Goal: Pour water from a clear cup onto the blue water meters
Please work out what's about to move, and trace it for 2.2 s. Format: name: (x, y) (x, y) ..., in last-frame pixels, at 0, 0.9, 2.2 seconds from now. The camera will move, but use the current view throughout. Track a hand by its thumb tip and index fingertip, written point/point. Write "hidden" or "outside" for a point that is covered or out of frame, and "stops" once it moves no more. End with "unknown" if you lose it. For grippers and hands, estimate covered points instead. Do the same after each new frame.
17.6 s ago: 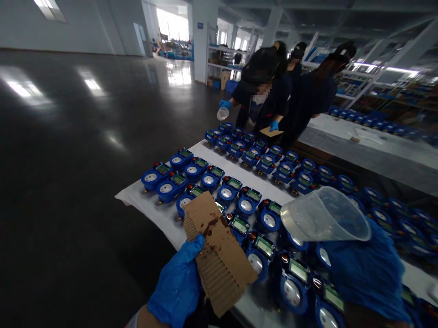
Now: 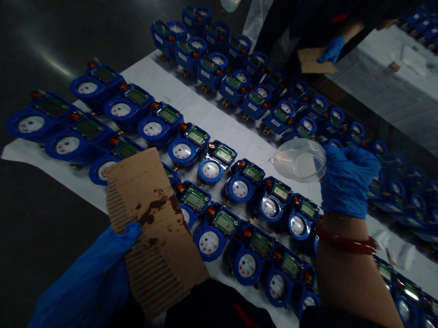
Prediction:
clear plastic measuring cup: (299, 160) (293, 160) (293, 169)
stained brown cardboard piece: (156, 230) (152, 229) (145, 234)
right hand: (325, 148)/(334, 164) (319, 148)/(329, 162) (320, 157)/(328, 172)

